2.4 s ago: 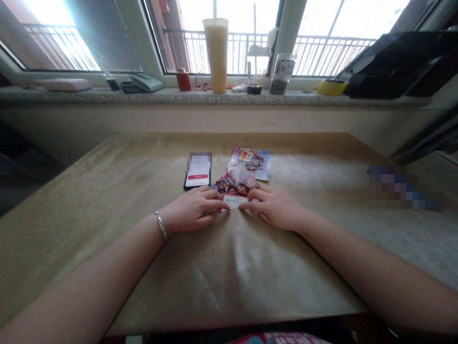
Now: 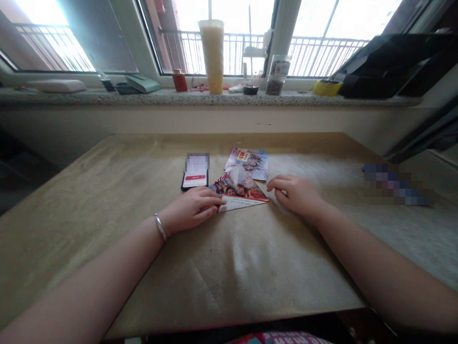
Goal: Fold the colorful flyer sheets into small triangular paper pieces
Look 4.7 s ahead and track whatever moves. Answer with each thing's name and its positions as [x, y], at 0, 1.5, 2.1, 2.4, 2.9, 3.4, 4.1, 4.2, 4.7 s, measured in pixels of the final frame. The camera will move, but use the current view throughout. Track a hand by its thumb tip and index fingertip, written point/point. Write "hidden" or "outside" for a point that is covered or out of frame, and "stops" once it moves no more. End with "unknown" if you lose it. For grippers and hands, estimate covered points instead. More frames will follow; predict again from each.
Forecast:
colorful folded flyer sheet: [238, 191] [242, 189] [241, 188] [242, 190] [244, 193] [250, 194] [257, 195] [257, 195] [250, 194]
left hand: [218, 209]/[226, 208] [223, 207]/[231, 188] [225, 215]/[235, 202] [223, 214]/[234, 206] [221, 213]/[237, 207] [223, 213]/[238, 206] [225, 222]/[244, 206] [226, 222]/[245, 206] [231, 225]/[247, 207]
right hand: [276, 190]/[267, 193] [263, 187]/[256, 182] [260, 203]/[249, 197] [264, 203]/[251, 194] [255, 210]/[247, 211] [261, 202]/[265, 210] [264, 195]/[269, 198] [265, 195]/[270, 199] [253, 199]/[253, 200]

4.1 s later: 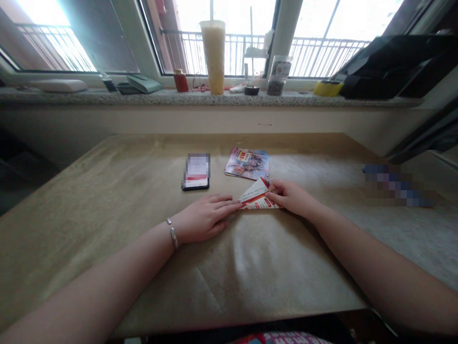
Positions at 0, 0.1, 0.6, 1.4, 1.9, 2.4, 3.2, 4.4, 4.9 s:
right hand: [266, 195]/[270, 198] [266, 196]/[272, 200] [254, 200]/[254, 201] [257, 206]/[262, 208] [253, 199]/[262, 200] [252, 201]/[258, 201] [250, 202]/[252, 203] [252, 200]/[255, 203] [247, 204]/[254, 205]

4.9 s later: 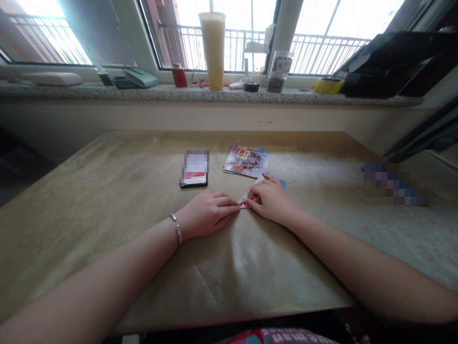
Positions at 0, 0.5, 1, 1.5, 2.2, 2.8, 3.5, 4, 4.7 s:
left hand: [231, 215]/[243, 210] [231, 215]/[242, 210] [231, 214]/[241, 210] [231, 213]/[241, 211] [226, 212]/[237, 213] [222, 211]/[230, 214] [225, 215]/[236, 211] [225, 215]/[235, 211] [222, 212]/[232, 209]
right hand: [246, 201]/[253, 202] [246, 201]/[252, 203] [246, 201]/[251, 202] [246, 202]/[251, 202] [245, 202]/[251, 202] [245, 201]/[250, 203] [244, 203]/[245, 204] [243, 209]/[234, 210] [242, 206]/[232, 208]

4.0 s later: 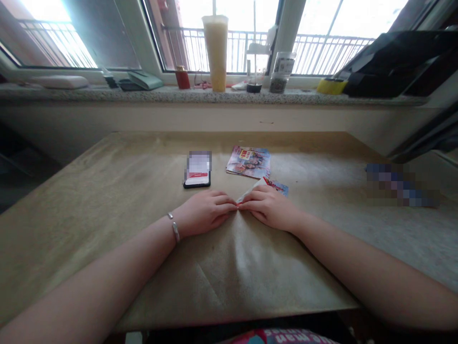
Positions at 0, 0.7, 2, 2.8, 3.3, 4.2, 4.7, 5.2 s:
left hand: [229, 215]/[238, 211] [226, 212]/[235, 209] [222, 210]/[230, 209] [223, 212]/[232, 208] [221, 209]/[231, 206] stops
right hand: [247, 209]/[237, 210] [245, 206]/[236, 208] [251, 208]/[238, 207] [254, 207]/[242, 207] [254, 207]/[241, 205] [259, 206]/[246, 204] [269, 204]/[254, 203] [272, 203]/[256, 204]

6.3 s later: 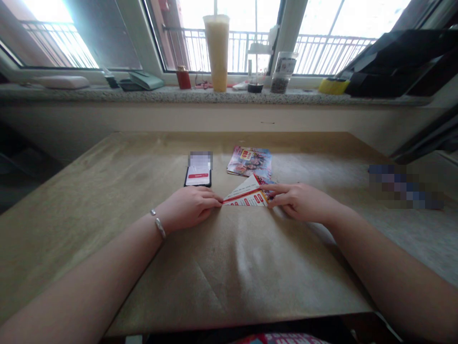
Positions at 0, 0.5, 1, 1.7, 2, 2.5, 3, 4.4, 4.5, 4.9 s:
left hand: [212, 206]/[223, 208] [208, 211]/[220, 211] [217, 209]/[227, 202] [233, 214]/[238, 201] [226, 210]/[232, 200] [219, 206]/[224, 203] [217, 205]/[220, 204] [227, 212]/[235, 207] [225, 212]/[234, 208] [217, 211]/[223, 213]
right hand: [285, 203]/[268, 210] [287, 203]/[273, 211] [268, 204]/[258, 202] [255, 201]/[247, 201] [261, 201]/[252, 202] [272, 202]/[264, 205] [277, 200]/[268, 207] [262, 199]/[250, 202] stops

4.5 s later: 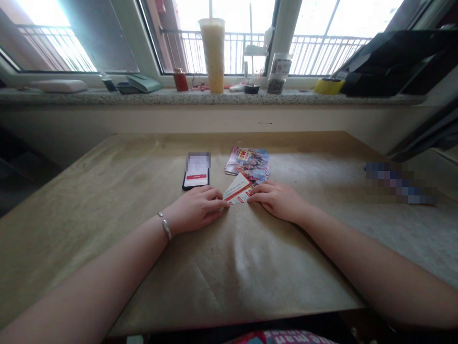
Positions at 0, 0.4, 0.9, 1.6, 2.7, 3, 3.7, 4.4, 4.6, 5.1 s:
colorful folded flyer sheet: [240, 190] [239, 190] [239, 190] [237, 192] [240, 197] [239, 195] [237, 195] [235, 200] [235, 199] [236, 195]
left hand: [221, 213]/[230, 208] [214, 212]/[220, 214] [211, 210]/[214, 213] [219, 210]/[228, 202] [219, 220]/[232, 204] [220, 220]/[235, 206] [213, 200]/[226, 196] [212, 198]/[221, 197] [212, 203]/[219, 203] [209, 207]/[211, 208]
right hand: [259, 199]/[247, 202] [260, 199]/[248, 203] [260, 200]/[250, 203] [255, 196]/[248, 191] [256, 197]/[254, 200] [255, 201]/[244, 200] [260, 201]/[244, 201] [256, 209]/[249, 207] [258, 206]/[252, 206] [261, 203]/[258, 206]

